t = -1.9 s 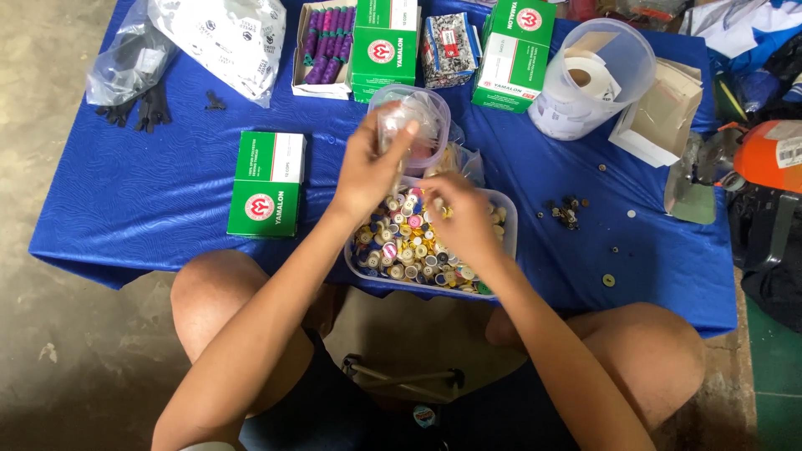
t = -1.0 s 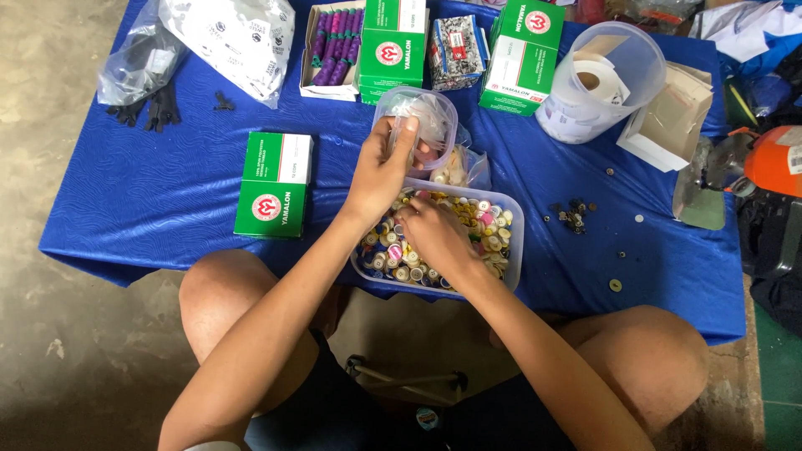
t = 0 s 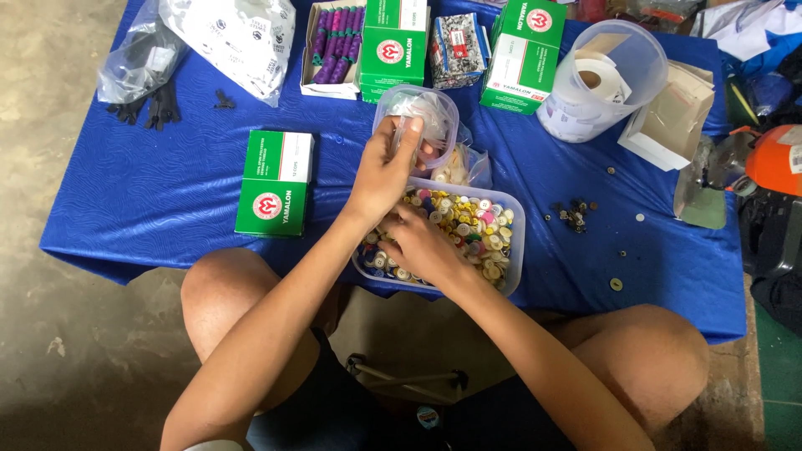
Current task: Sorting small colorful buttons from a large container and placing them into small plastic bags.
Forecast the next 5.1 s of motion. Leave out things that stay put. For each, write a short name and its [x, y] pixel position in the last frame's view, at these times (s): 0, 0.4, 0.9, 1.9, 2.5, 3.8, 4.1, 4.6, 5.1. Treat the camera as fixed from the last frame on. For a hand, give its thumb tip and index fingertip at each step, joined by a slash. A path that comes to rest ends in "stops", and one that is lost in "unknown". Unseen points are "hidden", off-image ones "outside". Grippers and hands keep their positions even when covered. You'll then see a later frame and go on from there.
small clear plastic bag: [403, 135] [409, 140] [432, 170] [432, 173] [427, 171] [438, 210] [439, 207] [431, 187] [434, 188]
cream button: hidden [402, 218] [456, 184] [463, 174] [466, 174] hidden hidden hidden hidden
pink button: hidden [405, 231] [453, 197] hidden hidden hidden hidden hidden hidden
left hand: [419, 121]/[425, 131] [434, 133]/[427, 134] [459, 178]/[460, 168] [458, 188]/[459, 164] [449, 178]/[457, 159] [438, 224]/[441, 208] [434, 219]/[440, 207] [441, 198]/[449, 188] [444, 202]/[453, 189]
right hand: [381, 241]/[379, 225] [403, 215]/[396, 210] [458, 178]/[454, 168] [459, 179]/[454, 162] [467, 177]/[463, 162] [461, 220]/[455, 213] [455, 220]/[450, 214] [455, 206]/[448, 196] [456, 203]/[453, 190]

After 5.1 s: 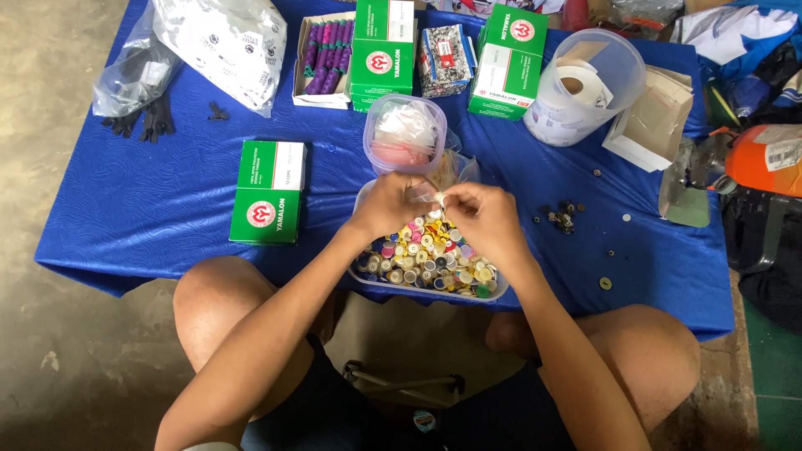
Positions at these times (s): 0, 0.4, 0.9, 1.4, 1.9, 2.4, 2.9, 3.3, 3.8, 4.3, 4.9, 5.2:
left hand: [433, 207]/[442, 193] [435, 185]/[438, 174] [435, 192]/[438, 183] [436, 197]/[442, 187] [440, 214]/[437, 201] [441, 213]/[439, 207] [414, 197]/[423, 193] [431, 187]/[432, 200] [417, 223]/[417, 218] [441, 205]/[441, 177] [455, 219]/[459, 187] [457, 223]/[464, 194]
right hand: [446, 206]/[442, 195] [443, 205]/[441, 195] [448, 200]/[444, 186] [453, 195]/[449, 181] [442, 204]/[431, 192] [433, 199]/[422, 195] [443, 216]/[444, 209] [448, 224]/[443, 224] [434, 227]/[431, 218] [455, 189]/[450, 182] [448, 200]/[433, 194] [430, 199]/[427, 194]

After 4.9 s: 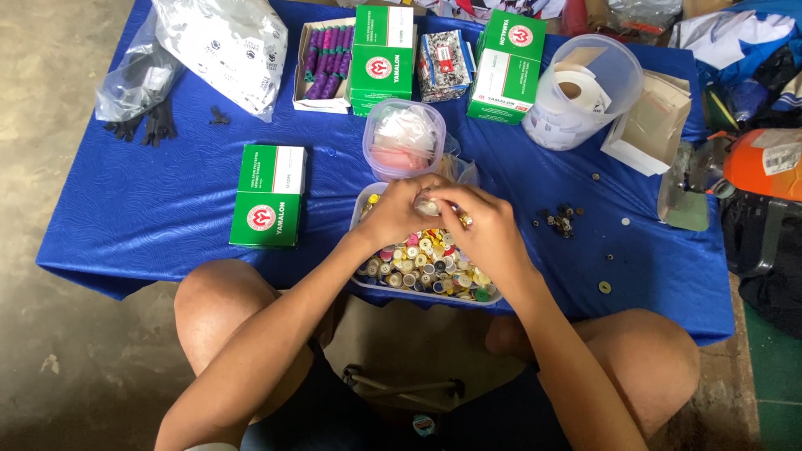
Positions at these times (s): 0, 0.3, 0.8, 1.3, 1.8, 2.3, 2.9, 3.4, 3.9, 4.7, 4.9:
small clear plastic bag: [427, 205] [427, 206] [433, 194] [425, 187] [422, 181] [426, 197] [422, 188] [419, 187] [434, 200] [453, 187] [498, 169]
left hand: [454, 223]/[458, 191] [455, 227]/[463, 198] [455, 206]/[456, 203] [436, 196]/[444, 194] [431, 188]/[435, 195] [437, 215]/[437, 196] [439, 199]/[446, 190] [441, 198]/[445, 189] [456, 208]/[449, 203] [459, 205]/[459, 184] [429, 177]/[419, 159]
right hand: [446, 204]/[431, 198] [429, 203]/[426, 197] [449, 191]/[450, 191] [461, 191]/[459, 184] [457, 227]/[451, 226] [454, 215]/[446, 201] [446, 207]/[446, 187] [457, 198]/[451, 183] [455, 195]/[446, 185] [473, 183]/[473, 175] [507, 159]/[515, 156]

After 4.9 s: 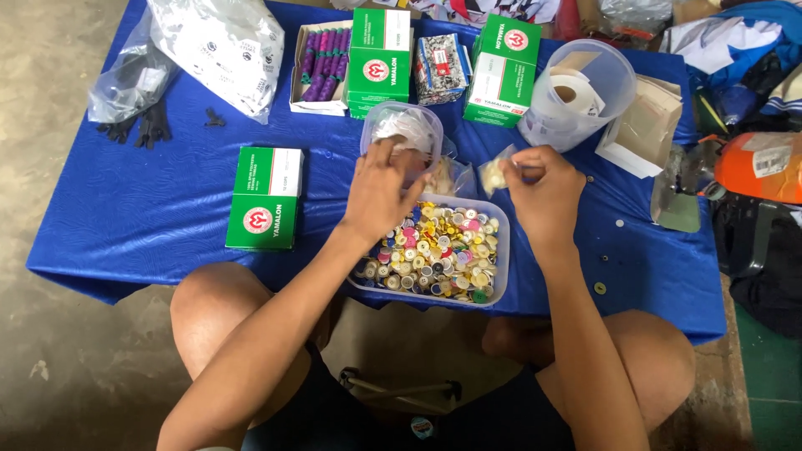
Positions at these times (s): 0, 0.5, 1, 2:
small clear plastic bag: [496, 172] [473, 181] stops
left hand: [427, 179]/[417, 161] [416, 177]/[408, 174] [412, 171]/[424, 151] [395, 145]/[400, 140]
right hand: [505, 162]/[513, 159] [465, 181]/[479, 161] [456, 240]/[450, 226] [449, 216]/[447, 214]

